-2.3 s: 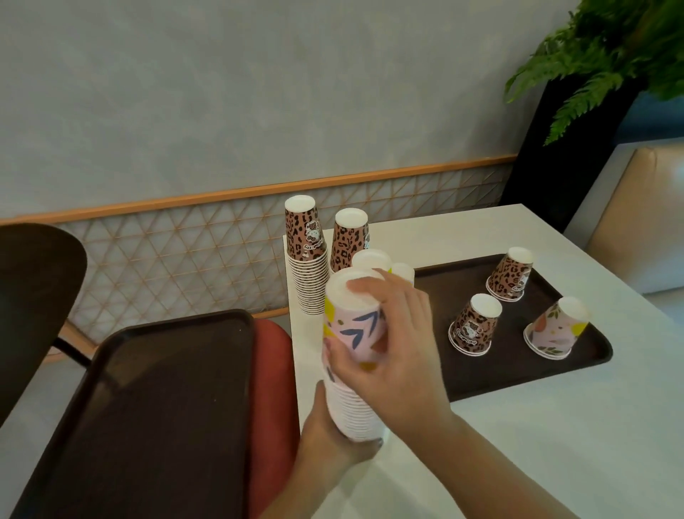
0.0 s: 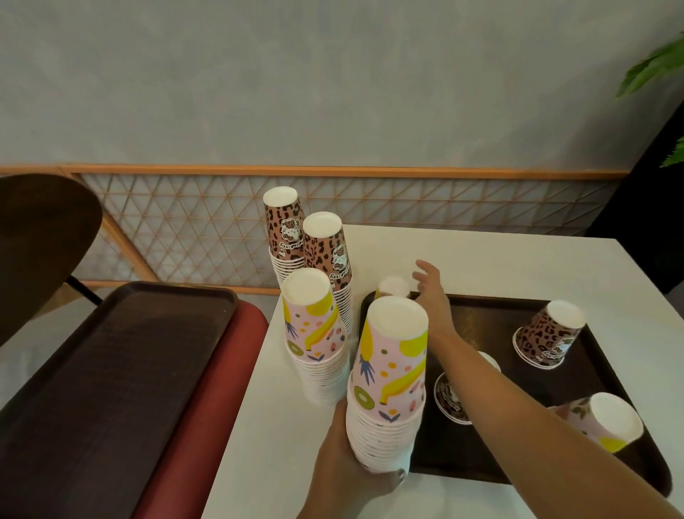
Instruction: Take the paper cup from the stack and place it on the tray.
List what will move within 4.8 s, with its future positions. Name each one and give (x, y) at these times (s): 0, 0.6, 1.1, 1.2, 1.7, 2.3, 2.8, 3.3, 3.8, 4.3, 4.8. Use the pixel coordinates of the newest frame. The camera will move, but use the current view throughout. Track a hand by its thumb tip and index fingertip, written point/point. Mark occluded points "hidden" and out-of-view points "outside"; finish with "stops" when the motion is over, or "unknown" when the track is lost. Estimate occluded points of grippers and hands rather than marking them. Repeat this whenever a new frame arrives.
stack of pink fruit-print cups: (387, 385) (402, 399) (399, 406) (399, 392) (389, 375) (401, 392) (396, 428) (384, 392) (386, 378) (400, 379) (402, 420)
pink cups with banana and kiwi print: (391, 358) (415, 343) (442, 292) (454, 245) (407, 261) (403, 302) (403, 302) (403, 302) hidden hidden hidden
pink cups with pineapple and leaf print: hidden hidden hidden (406, 355) (393, 340) (417, 350) (431, 353) (465, 248) (404, 263) (409, 291) (409, 291)
pink cups with banana and orange print: hidden hidden hidden hidden hidden hidden hidden (390, 364) (389, 352) (406, 351) (418, 352)
left hand: (409, 454)/(354, 377) (439, 477)/(388, 386) (433, 477)/(389, 392) (429, 472)/(385, 387) (418, 454)/(372, 371) (432, 465)/(392, 389) (430, 477)/(386, 394) (415, 463)/(374, 390) (415, 449)/(377, 375) (429, 451)/(388, 374) (435, 461)/(396, 386)
right hand: (382, 292)/(411, 262) (403, 351)/(410, 287) (433, 269)/(442, 248) (451, 226)/(455, 216) (392, 269)/(416, 242) (398, 350)/(407, 304) (409, 320)/(426, 291) (473, 218)/(467, 225) (388, 261)/(416, 241) (402, 339)/(413, 289) (403, 350)/(418, 307)

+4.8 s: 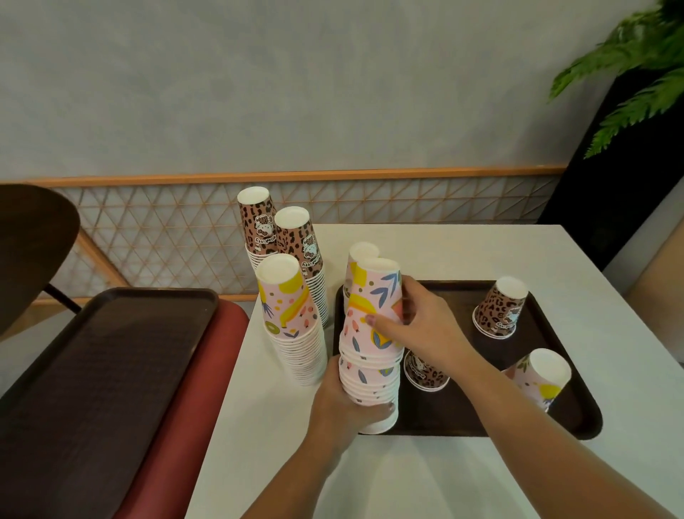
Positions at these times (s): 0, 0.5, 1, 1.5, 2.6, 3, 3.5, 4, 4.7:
stack of pink fruit-print cups: (370, 383) (360, 358) (357, 350) (370, 358) (360, 344) (369, 348) (369, 382) (359, 356) (361, 354)
pink cups with banana and orange print: (373, 312) (399, 215) (367, 249) (362, 262) (362, 262) hidden hidden hidden hidden
pink cups with banana and orange print: hidden (356, 332) (354, 322) (371, 324) (363, 218) (356, 248) stops
pink cups with banana and kiwi print: hidden hidden hidden hidden (360, 330) (369, 325) (374, 311) (382, 186) (370, 214)
left hand: (397, 412)/(365, 356) (390, 408)/(354, 357) (388, 397)/(351, 349) (399, 398)/(362, 346) (387, 387)/(355, 343) (394, 387)/(361, 341) (392, 393)/(361, 347) stops
right hand: (365, 318)/(378, 283) (398, 214)/(404, 210) (362, 254)/(387, 226) (353, 335)/(368, 297) (353, 229)/(379, 205) (354, 310)/(373, 266) (358, 302)/(376, 271) (370, 182)/(397, 167) (351, 215)/(379, 189)

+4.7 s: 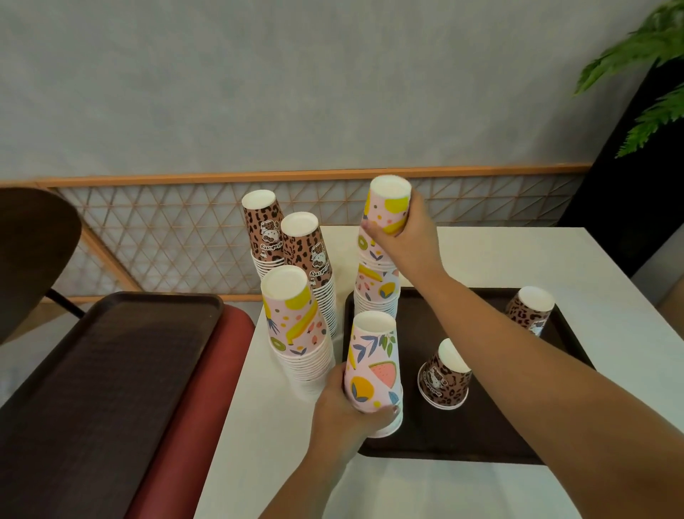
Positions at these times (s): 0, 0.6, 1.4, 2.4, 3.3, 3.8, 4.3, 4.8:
stack of pink fruit-print cups: (374, 372) (391, 378) (386, 361) (384, 179) (382, 240) stops
pink cups with banana and kiwi print: (385, 220) (382, 264) (382, 264) hidden hidden hidden hidden hidden
pink cups with watermelon and blue leaves: (373, 362) (388, 346) (395, 171) hidden hidden hidden hidden hidden
left hand: (403, 414)/(371, 367) (423, 403)/(384, 342) (414, 407)/(375, 347) (420, 228)/(365, 183) (390, 297)/(365, 254) (311, 383)/(281, 367) (323, 393)/(295, 338) (322, 405)/(306, 346)
right hand: (364, 221)/(394, 192) (370, 359)/(384, 311) (374, 173)/(409, 143) (380, 217)/(401, 162) (387, 255)/(410, 217) (326, 314)/(345, 268) (263, 330)/(301, 278) (278, 330)/(316, 281)

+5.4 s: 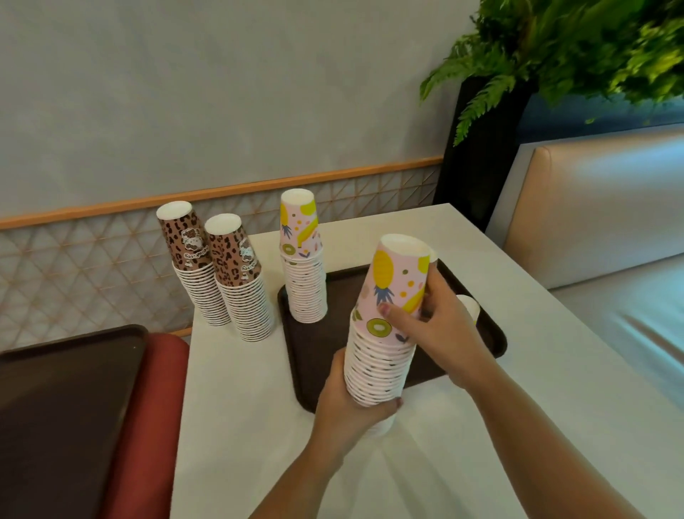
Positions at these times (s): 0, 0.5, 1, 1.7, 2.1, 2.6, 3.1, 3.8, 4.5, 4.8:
stack of pink fruit-print cups: (385, 330) (472, 329) (454, 347) (443, 342) (431, 332) (439, 329) (456, 339) (438, 338) (464, 331) (464, 359)
pink cups with pineapple and kiwi print: (393, 292) (489, 282) (483, 269) (494, 229) (526, 237) (479, 305) (479, 307) (479, 310) hidden hidden
pink cups with watermelon print: hidden hidden hidden (435, 319) (421, 310) (429, 306) (465, 300) (499, 242) (488, 313) hidden
pink cups with watermelon print: hidden hidden hidden hidden hidden hidden hidden (438, 313) (465, 302) (481, 292)
left hand: (406, 403)/(367, 343) (497, 393)/(444, 338) (481, 379)/(440, 331) (470, 384)/(435, 335) (459, 377)/(422, 330) (466, 373)/(427, 323) (480, 376)/(449, 329) (469, 379)/(428, 330) (488, 373)/(448, 323) (492, 370)/(457, 323)
right hand: (375, 308)/(393, 268) (475, 287)/(477, 253) (469, 264)/(475, 239) (493, 210)/(489, 202) (531, 221)/(532, 221) (467, 296)/(489, 267) (466, 291)/(476, 270) (504, 235)/(512, 223) (465, 299)/(465, 255) (472, 283)/(476, 246)

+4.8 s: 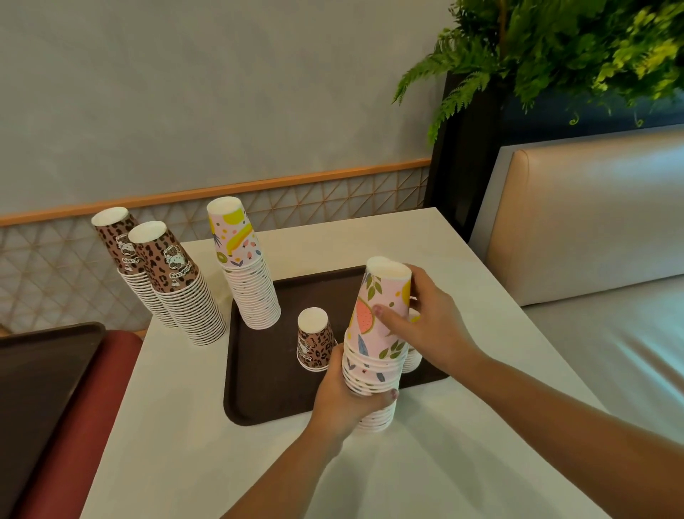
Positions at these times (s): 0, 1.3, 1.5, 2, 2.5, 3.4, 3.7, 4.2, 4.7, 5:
stack of pink fruit-print cups: (372, 383) (371, 360) (373, 379) (373, 361) (371, 355) (379, 379) (376, 358) (371, 351) (403, 262) (435, 199)
pink cups with watermelon print: (379, 316) (417, 290) (417, 290) (417, 290) hidden hidden hidden hidden hidden hidden
pink cups with banana print: hidden (372, 328) (378, 327) (440, 235) (415, 294) (413, 301) (412, 304) hidden hidden hidden
pink cups with watermelon print: hidden hidden hidden (374, 344) (371, 339) (400, 287) (445, 209) (415, 294) (417, 300) (419, 306)
left hand: (399, 398)/(370, 344) (396, 388)/(364, 339) (399, 393)/(368, 343) (398, 392)/(364, 347) (397, 386)/(364, 343) (404, 398)/(373, 349) (401, 394)/(370, 345) (395, 387)/(366, 341) (433, 316)/(391, 254) (459, 259)/(421, 196)
right hand: (373, 305)/(387, 265) (362, 324)/(378, 281) (369, 316)/(384, 283) (437, 226)/(463, 205) (402, 281)/(439, 242) (395, 271)/(411, 251) (431, 207)/(470, 173) (398, 303)/(424, 267) (378, 288)/(405, 228) (408, 218)/(441, 169)

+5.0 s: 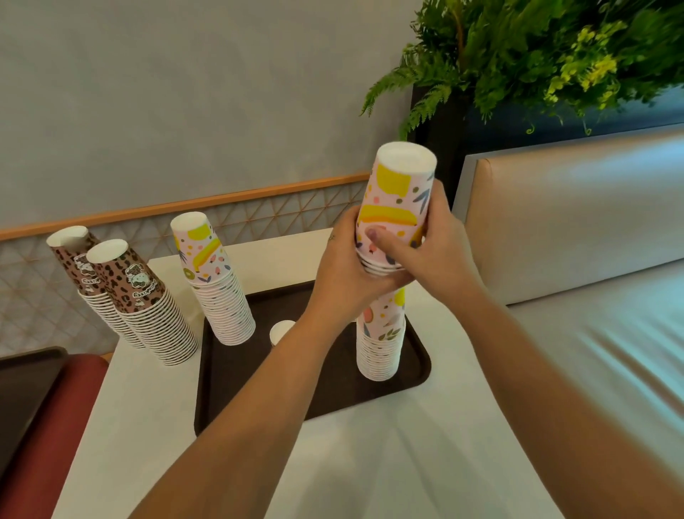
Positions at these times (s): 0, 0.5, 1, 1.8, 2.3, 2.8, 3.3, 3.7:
stack of pink fruit-print cups: (393, 210) (390, 285) (397, 294) stops
stack of leopard-print cups: (143, 303) (143, 303) (143, 303) (137, 300) (133, 305) (169, 311) (221, 295) (255, 290)
left hand: (418, 268)/(381, 208) (413, 324)/(383, 277) (420, 317)/(381, 276) (130, 324)/(91, 300) (150, 342)/(105, 307) (182, 360)/(154, 329) (231, 360)/(203, 311) (259, 355)/(237, 306)
right hand: (366, 230)/(397, 181) (372, 298)/(391, 257) (394, 268)/(432, 214) (123, 296)/(135, 249) (75, 311)/(115, 257) (95, 305)/(138, 268) (141, 257)/(177, 225) (197, 237)/(222, 212)

